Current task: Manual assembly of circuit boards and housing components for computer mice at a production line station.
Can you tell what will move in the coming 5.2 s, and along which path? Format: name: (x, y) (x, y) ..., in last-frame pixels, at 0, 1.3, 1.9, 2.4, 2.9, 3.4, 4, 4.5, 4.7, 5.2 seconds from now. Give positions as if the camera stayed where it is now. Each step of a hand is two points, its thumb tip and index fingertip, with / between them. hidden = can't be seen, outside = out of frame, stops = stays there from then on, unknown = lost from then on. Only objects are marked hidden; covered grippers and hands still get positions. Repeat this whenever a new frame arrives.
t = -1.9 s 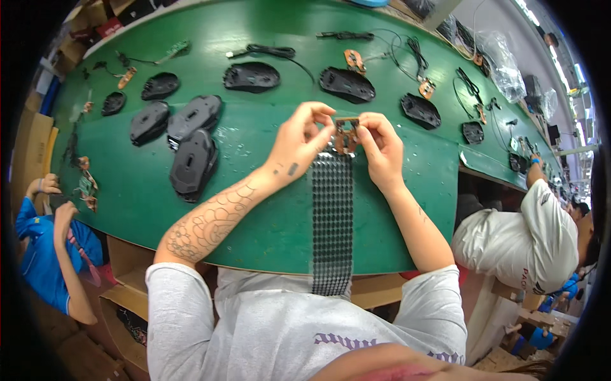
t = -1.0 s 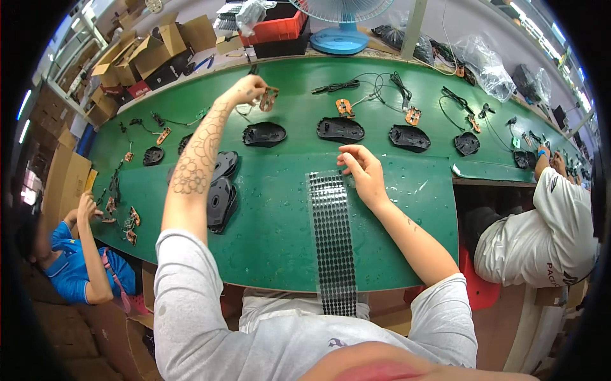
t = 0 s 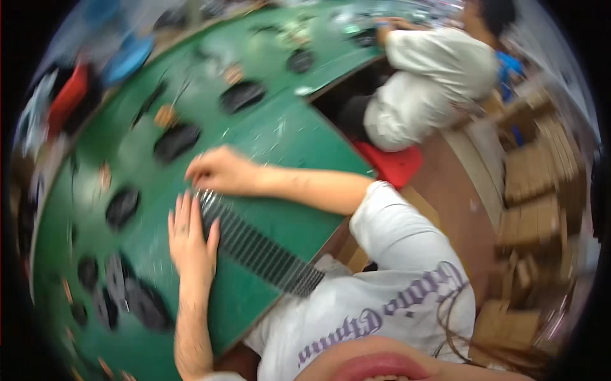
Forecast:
orange wired mouse circuit board: (68, 228) (68, 228) (68, 228) (68, 228) (68, 228) (68, 228) (68, 200) (134, 198) (164, 212) (165, 219)
right hand: (203, 184)/(193, 178) (195, 182)/(187, 178) (194, 185)/(187, 182) (196, 192)/(190, 189) (197, 194)/(192, 189) (200, 186)/(199, 183) (189, 189)/(193, 185) (181, 190)/(193, 176) (182, 195)/(192, 180) (183, 201)/(191, 185)

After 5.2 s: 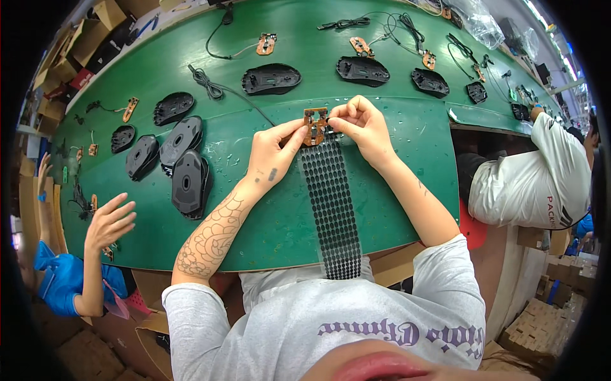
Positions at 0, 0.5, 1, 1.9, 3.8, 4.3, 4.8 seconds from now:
orange wired mouse circuit board: (315, 127) (316, 125) (323, 124) (323, 118) hidden (314, 114) hidden
left hand: (302, 135)/(307, 122) (302, 135)/(309, 122) (301, 141)/(309, 128) (298, 143)/(300, 133) (288, 131)/(286, 128) (284, 130)/(283, 128) (281, 131)/(280, 129)
right hand: (335, 126)/(353, 119) (333, 123)/(354, 117) (334, 121)/(342, 112) (336, 117)/(339, 111) unknown

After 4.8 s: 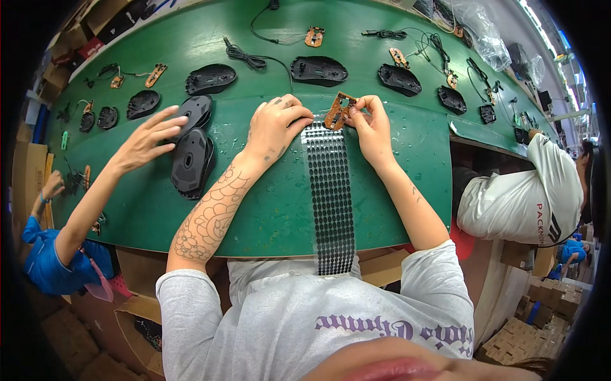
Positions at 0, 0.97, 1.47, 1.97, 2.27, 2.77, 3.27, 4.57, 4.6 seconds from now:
orange wired mouse circuit board: hidden hidden (329, 112) (322, 115) (314, 117) (307, 118) (301, 120) (251, 33) (252, 33)
left hand: (307, 123)/(307, 120) (298, 123)/(296, 118) (296, 121)/(293, 118) (290, 123)/(288, 119) (299, 118)/(294, 114) (293, 119)/(285, 118) (288, 116)/(284, 113) (238, 25)/(246, 23) (238, 26)/(246, 23)

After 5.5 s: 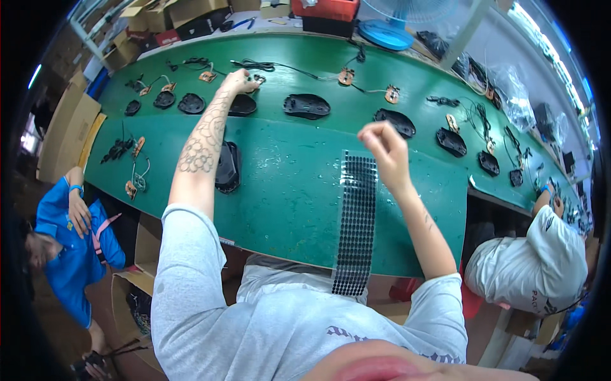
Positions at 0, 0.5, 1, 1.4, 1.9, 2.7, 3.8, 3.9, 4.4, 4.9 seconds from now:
orange wired mouse circuit board: (256, 80) (265, 70) (300, 127) (300, 130) (306, 129) (303, 128) (310, 127) (317, 129) (320, 140) (320, 141)
clear sheet of black adhesive pads: (356, 225) (356, 225) (356, 225) (356, 225) (364, 229) (359, 232) (341, 205) stops
left hand: (259, 87)/(252, 84) (286, 64)/(285, 59) (333, 129)/(331, 122) (335, 130)/(332, 122) (337, 129)/(335, 121) (335, 127)/(333, 119) (316, 143)/(319, 134) (317, 145)/(321, 137) (314, 152)/(318, 143) (312, 153)/(318, 143)
right hand: (371, 140)/(368, 140) (352, 161)/(353, 152) (356, 151)/(357, 144) (356, 148)/(357, 142) (358, 145)/(361, 140) (354, 142)/(357, 140) (344, 143)/(357, 141) (344, 142)/(359, 139) (339, 147)/(356, 143) (337, 148)/(352, 142)

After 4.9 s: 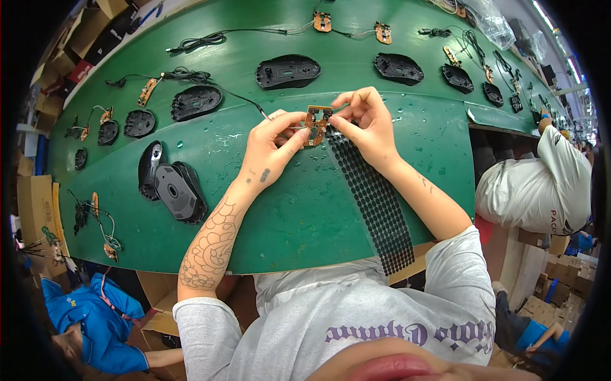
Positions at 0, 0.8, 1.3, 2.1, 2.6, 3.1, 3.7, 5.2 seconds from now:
orange wired mouse circuit board: (317, 126) (333, 96) (326, 100) (302, 125) (293, 125) (286, 126) (283, 127) (186, 76)
left hand: (305, 136)/(309, 121) (314, 138)/(315, 130) (310, 140)/(308, 136) (288, 126)/(286, 119) (286, 126)/(282, 119) (279, 130)/(276, 124) (275, 131)/(276, 124) (193, 66)/(195, 59)
right hand: (335, 122)/(354, 111) (351, 99)/(365, 97) (346, 101)/(359, 97) (324, 117)/(337, 107) (317, 119)/(331, 111) unknown

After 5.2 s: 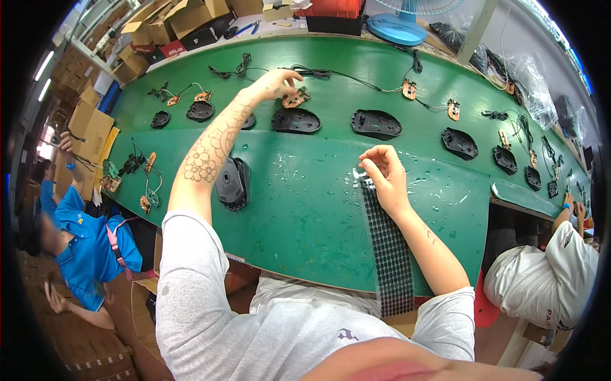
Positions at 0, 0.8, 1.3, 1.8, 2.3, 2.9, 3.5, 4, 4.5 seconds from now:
orange wired mouse circuit board: hidden (223, 81) (193, 44) (311, 146) (316, 161) (315, 165) (317, 152) (316, 146) (319, 159)
left hand: (296, 89)/(298, 85) (226, 79)/(222, 76) (181, 39)/(184, 28) (303, 143)/(307, 127) (313, 156)/(315, 145) (314, 160)/(312, 161) (316, 151)/(321, 142) (317, 157)/(319, 135) (315, 161)/(317, 142)
right hand: (366, 167)/(368, 158) (364, 162)/(365, 154) (363, 160)/(364, 153) (357, 182)/(357, 173) (360, 184)/(360, 170) (361, 185)/(359, 180) (363, 188)/(360, 184) (362, 175)/(376, 171) (342, 158)/(358, 153)

